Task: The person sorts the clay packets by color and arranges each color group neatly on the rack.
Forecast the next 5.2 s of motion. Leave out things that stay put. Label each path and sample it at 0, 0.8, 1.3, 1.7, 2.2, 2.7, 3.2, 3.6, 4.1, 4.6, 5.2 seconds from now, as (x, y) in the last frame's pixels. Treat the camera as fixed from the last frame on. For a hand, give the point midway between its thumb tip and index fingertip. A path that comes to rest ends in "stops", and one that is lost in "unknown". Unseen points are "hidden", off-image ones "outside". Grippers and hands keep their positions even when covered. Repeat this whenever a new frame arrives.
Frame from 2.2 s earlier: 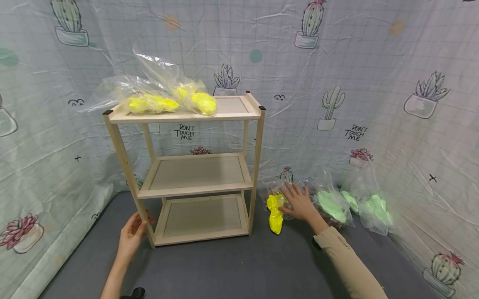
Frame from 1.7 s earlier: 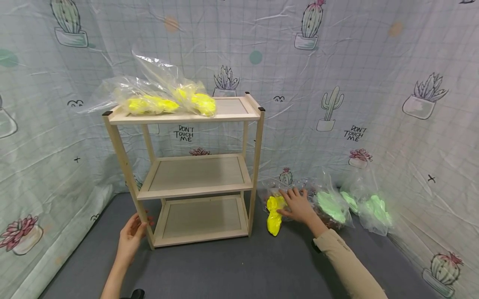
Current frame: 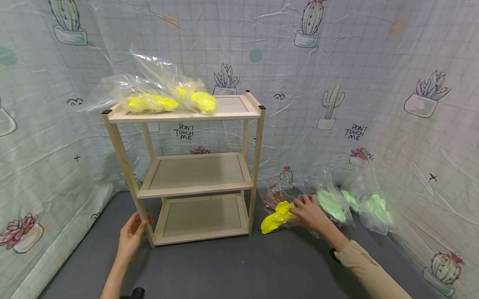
yellow clay packet in clear bag: (278, 217) (283, 219) (285, 211) (289, 198) (294, 181) (300, 153) (303, 111) (288, 84) (255, 90) (252, 96) (256, 97)
right hand: (291, 219) (293, 216) (296, 207) (301, 192) (311, 172) (322, 142) (332, 95) (318, 64) (271, 67) (263, 95) (271, 109)

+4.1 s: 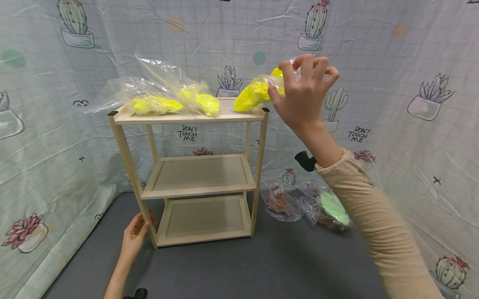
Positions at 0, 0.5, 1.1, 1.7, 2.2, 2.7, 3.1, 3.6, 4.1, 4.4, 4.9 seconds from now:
yellow clay packet in clear bag: (260, 92) (257, 99) (261, 100) (259, 101) (259, 100) (250, 93) (240, 101) stops
right hand: (276, 69) (267, 97) (275, 111) (257, 106) (270, 104) (256, 85) (244, 98) (247, 101) (244, 103) (244, 109) (249, 114)

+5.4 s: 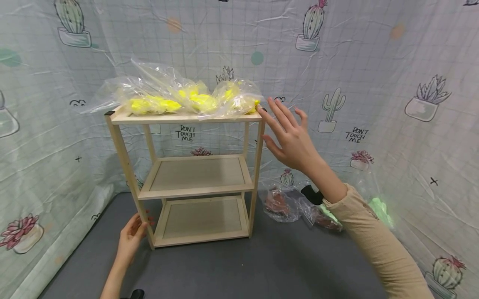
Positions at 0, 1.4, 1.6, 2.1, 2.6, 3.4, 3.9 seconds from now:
wide green clay packet in clear bag: (329, 214) (329, 214) (329, 214) (329, 214) (327, 204) stops
right hand: (260, 124) (301, 205) (305, 209) (324, 214) (335, 208) (327, 210) (325, 211)

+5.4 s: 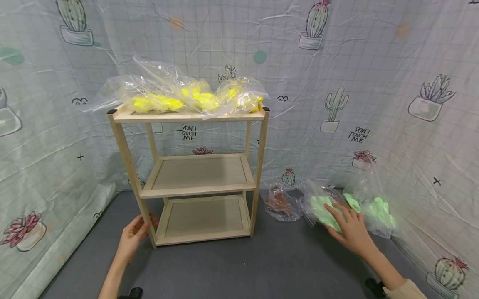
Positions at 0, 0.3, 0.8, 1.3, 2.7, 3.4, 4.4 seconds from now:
wide green clay packet in clear bag: (325, 212) (319, 211) (306, 208) (287, 207) (227, 183) (224, 181) (216, 179)
right hand: (325, 217) (319, 218) (309, 221) (291, 223) (223, 193) (226, 190) (217, 191)

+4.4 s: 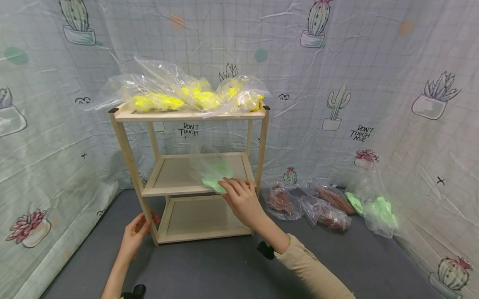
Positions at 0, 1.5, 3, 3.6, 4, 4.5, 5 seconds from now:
wide green clay packet in clear bag: (216, 178) (176, 171) stops
right hand: (218, 189) (169, 191) (233, 226) (304, 224) (346, 210) (362, 205) (360, 203)

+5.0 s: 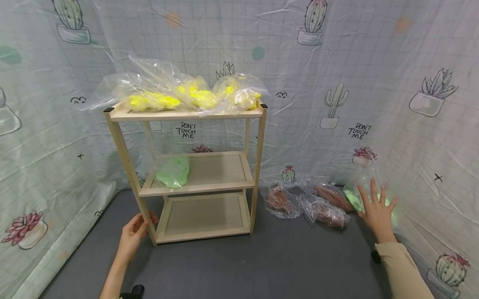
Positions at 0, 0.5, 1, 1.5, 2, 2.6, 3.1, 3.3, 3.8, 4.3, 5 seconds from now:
slim green clay packet in clear bag: (353, 199) (353, 199) (353, 199) (354, 201) (355, 202) (355, 204) (349, 206) (346, 208) (334, 209) (320, 212) (304, 214)
right hand: (359, 201) (356, 203) (358, 207) (360, 208) (360, 209) (362, 210) (358, 212) (355, 213) (345, 218) (333, 223) (320, 228)

